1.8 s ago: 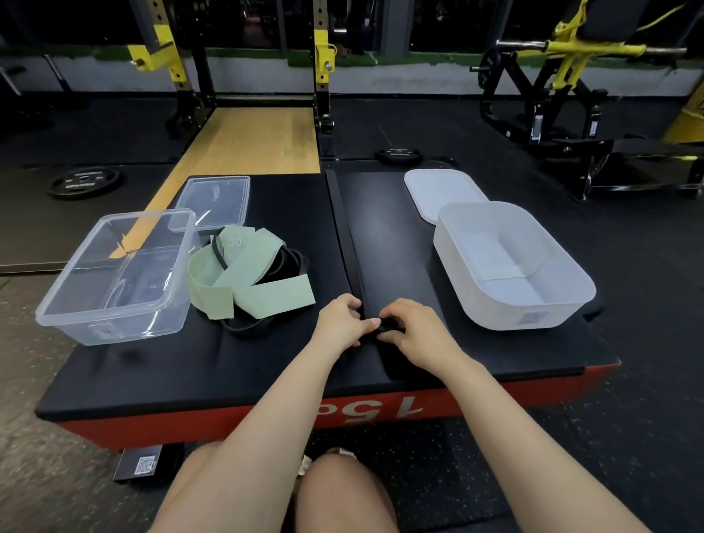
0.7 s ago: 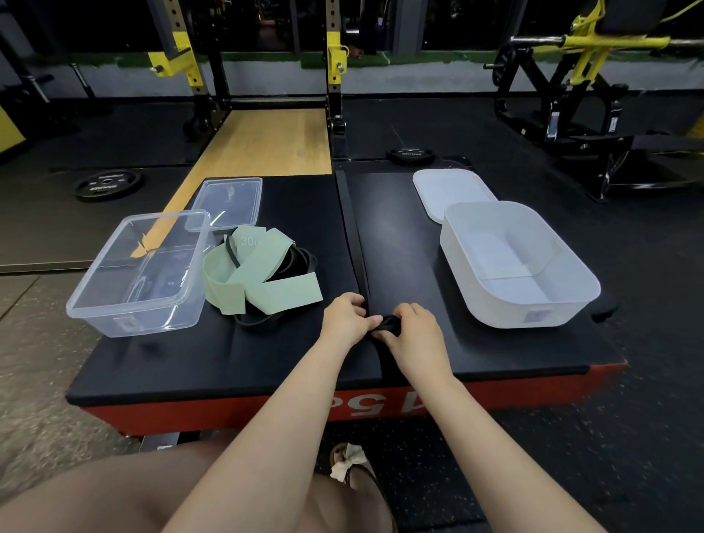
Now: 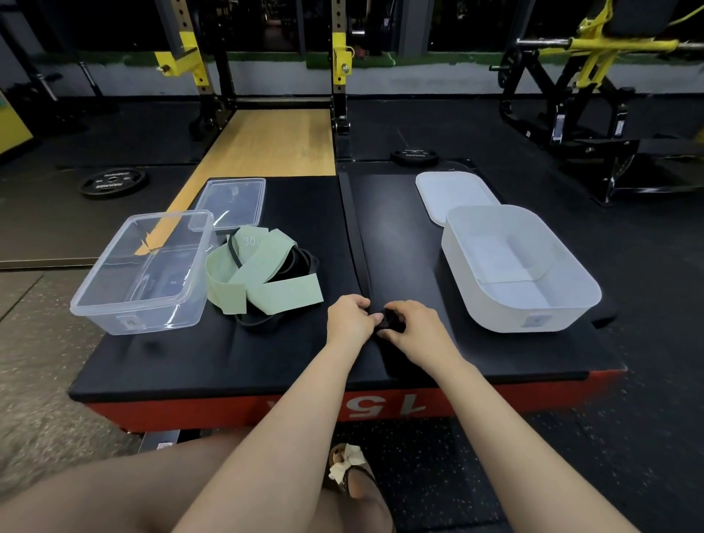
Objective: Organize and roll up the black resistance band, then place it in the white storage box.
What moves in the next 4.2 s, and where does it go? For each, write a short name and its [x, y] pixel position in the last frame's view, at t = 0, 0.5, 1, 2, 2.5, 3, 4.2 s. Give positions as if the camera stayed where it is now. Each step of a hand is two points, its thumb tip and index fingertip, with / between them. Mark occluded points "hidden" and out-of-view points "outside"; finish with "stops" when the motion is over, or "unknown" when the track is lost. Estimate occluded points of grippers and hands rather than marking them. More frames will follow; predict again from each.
right hand: [376, 330]/[383, 305] [374, 324]/[389, 314] [375, 316]/[383, 299] [369, 327]/[384, 304] [375, 319]/[382, 298] [381, 324]/[372, 305] [373, 319]/[380, 298]

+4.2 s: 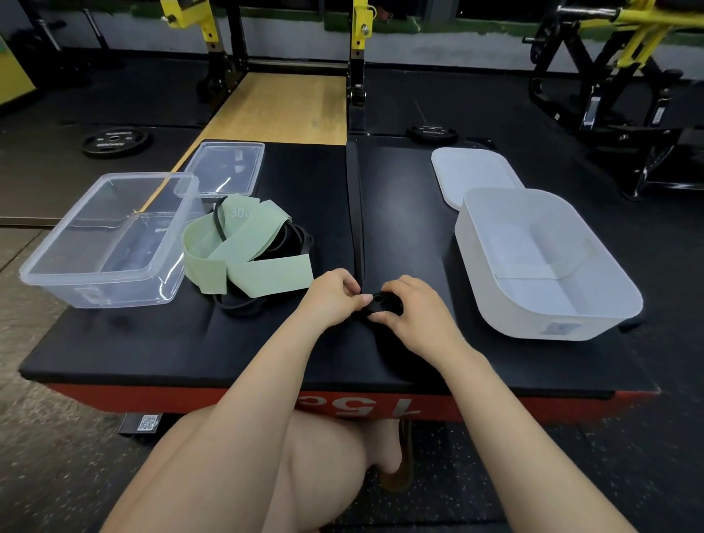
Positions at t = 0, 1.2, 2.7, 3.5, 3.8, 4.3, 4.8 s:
left hand: [371, 297]/[359, 293] [380, 298]/[364, 276] [378, 288]/[369, 291] [375, 293]/[362, 280] [376, 294]/[365, 284] [374, 283]/[364, 279] [375, 294]/[366, 278]

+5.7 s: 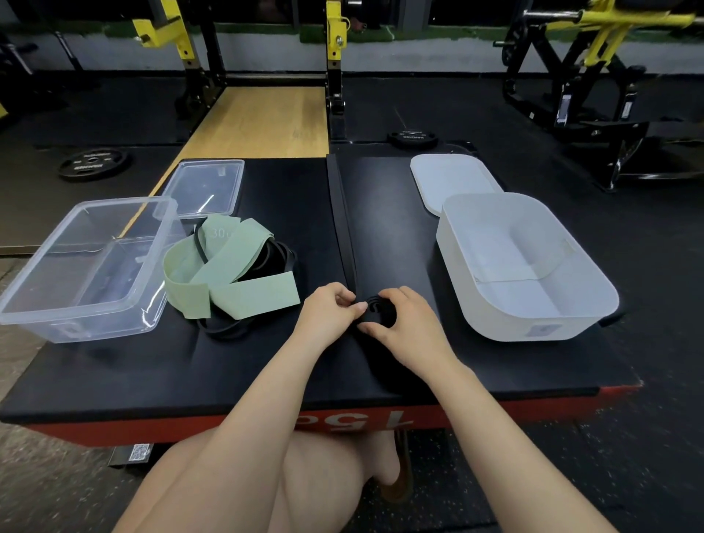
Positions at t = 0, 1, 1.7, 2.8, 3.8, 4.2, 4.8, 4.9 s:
left hand: [365, 304]/[356, 300] [362, 310]/[346, 293] [360, 303]/[344, 290] [362, 310]/[348, 287] [360, 312]/[348, 303] [363, 309]/[349, 289] [361, 316]/[353, 301] [362, 317]/[354, 302]
right hand: [358, 319]/[375, 292] [352, 326]/[380, 290] [357, 329]/[366, 289] [354, 321]/[380, 290] [358, 333]/[387, 295] [354, 322]/[384, 295] [366, 339]/[372, 293] [368, 340]/[371, 295]

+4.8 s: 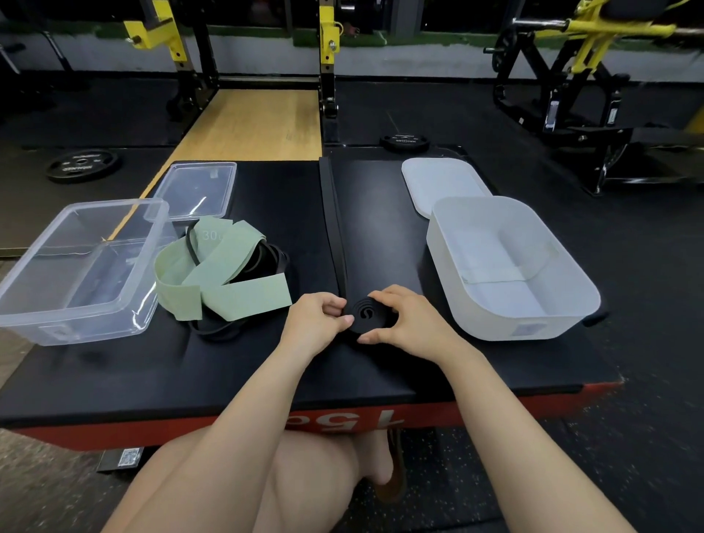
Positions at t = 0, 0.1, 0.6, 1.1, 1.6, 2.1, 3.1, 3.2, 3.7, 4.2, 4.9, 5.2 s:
left hand: [352, 316]/[344, 302] [353, 318]/[345, 303] [352, 312]/[343, 307] [354, 311]/[341, 288] [355, 306]/[345, 298] [352, 309]/[342, 301] [355, 314]/[341, 312] [353, 313]/[341, 311] [354, 311]/[341, 299] [355, 308]/[345, 307] [354, 311]/[342, 308] [353, 305]/[341, 294]
right hand: [356, 339]/[363, 294] [358, 340]/[362, 296] [351, 340]/[369, 284] [343, 325]/[374, 292] [359, 339]/[363, 290] [352, 337]/[374, 287] [359, 346]/[358, 294] [359, 346]/[361, 290] [345, 331]/[377, 294] [357, 344]/[362, 293] [340, 338]/[380, 297] [347, 329]/[377, 294]

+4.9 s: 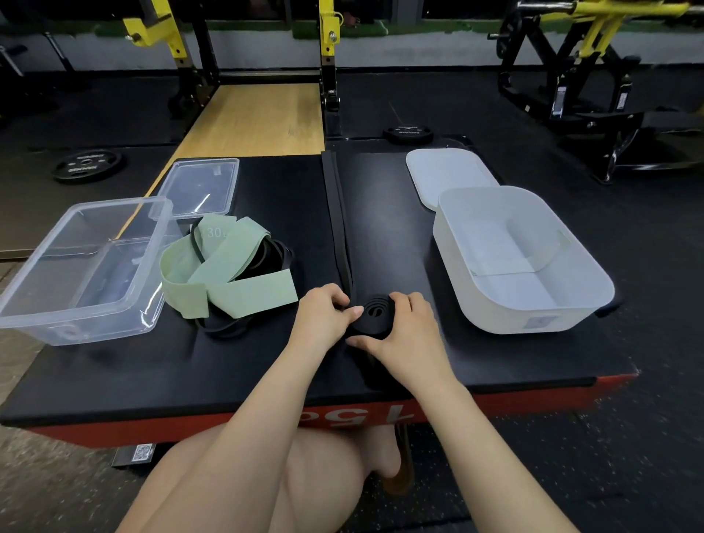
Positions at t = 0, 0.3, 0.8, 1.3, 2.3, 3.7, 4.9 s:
left hand: [361, 306]/[349, 303] [360, 301]/[347, 289] [355, 304]/[350, 294] [355, 308]/[348, 306] [354, 305]/[349, 295] [352, 300]/[347, 295] [356, 302]/[346, 286]
right hand: [348, 334]/[387, 291] [354, 325]/[384, 288] [363, 333]/[374, 282] [371, 338]/[368, 277] [362, 338]/[368, 280] [358, 333]/[371, 279] [351, 321]/[383, 282]

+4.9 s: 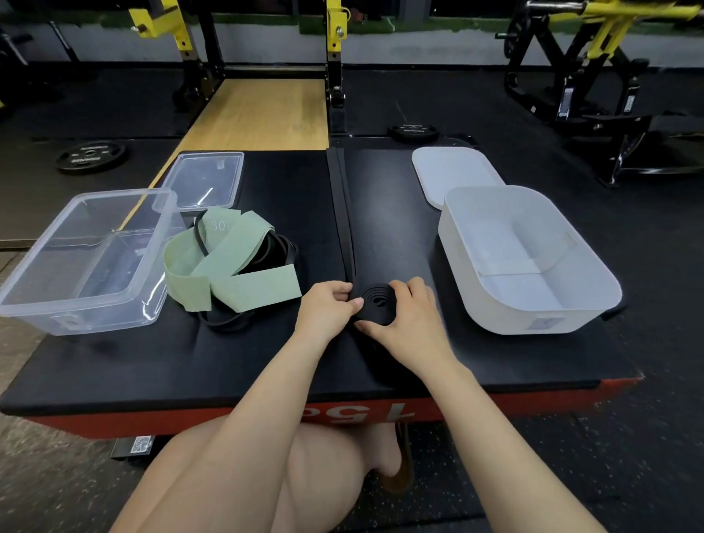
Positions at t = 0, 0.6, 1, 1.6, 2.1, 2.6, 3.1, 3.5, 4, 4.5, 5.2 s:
left hand: [360, 299]/[350, 283] [363, 305]/[350, 303] [360, 306]/[348, 303] [358, 298]/[352, 290] [362, 307]/[350, 302] [359, 305]/[347, 301] [361, 297]/[353, 290] [362, 298]/[351, 302] [363, 299]/[349, 292] [362, 299]/[350, 284] [360, 302]/[351, 295]
right hand: [354, 318]/[388, 280] [371, 336]/[372, 278] [367, 334]/[391, 270] [357, 324]/[384, 271] [369, 338]/[373, 273] [351, 333]/[389, 284] [358, 326]/[386, 273] [370, 338]/[376, 274] [363, 333]/[396, 288] [353, 315]/[390, 287] [371, 332]/[375, 270]

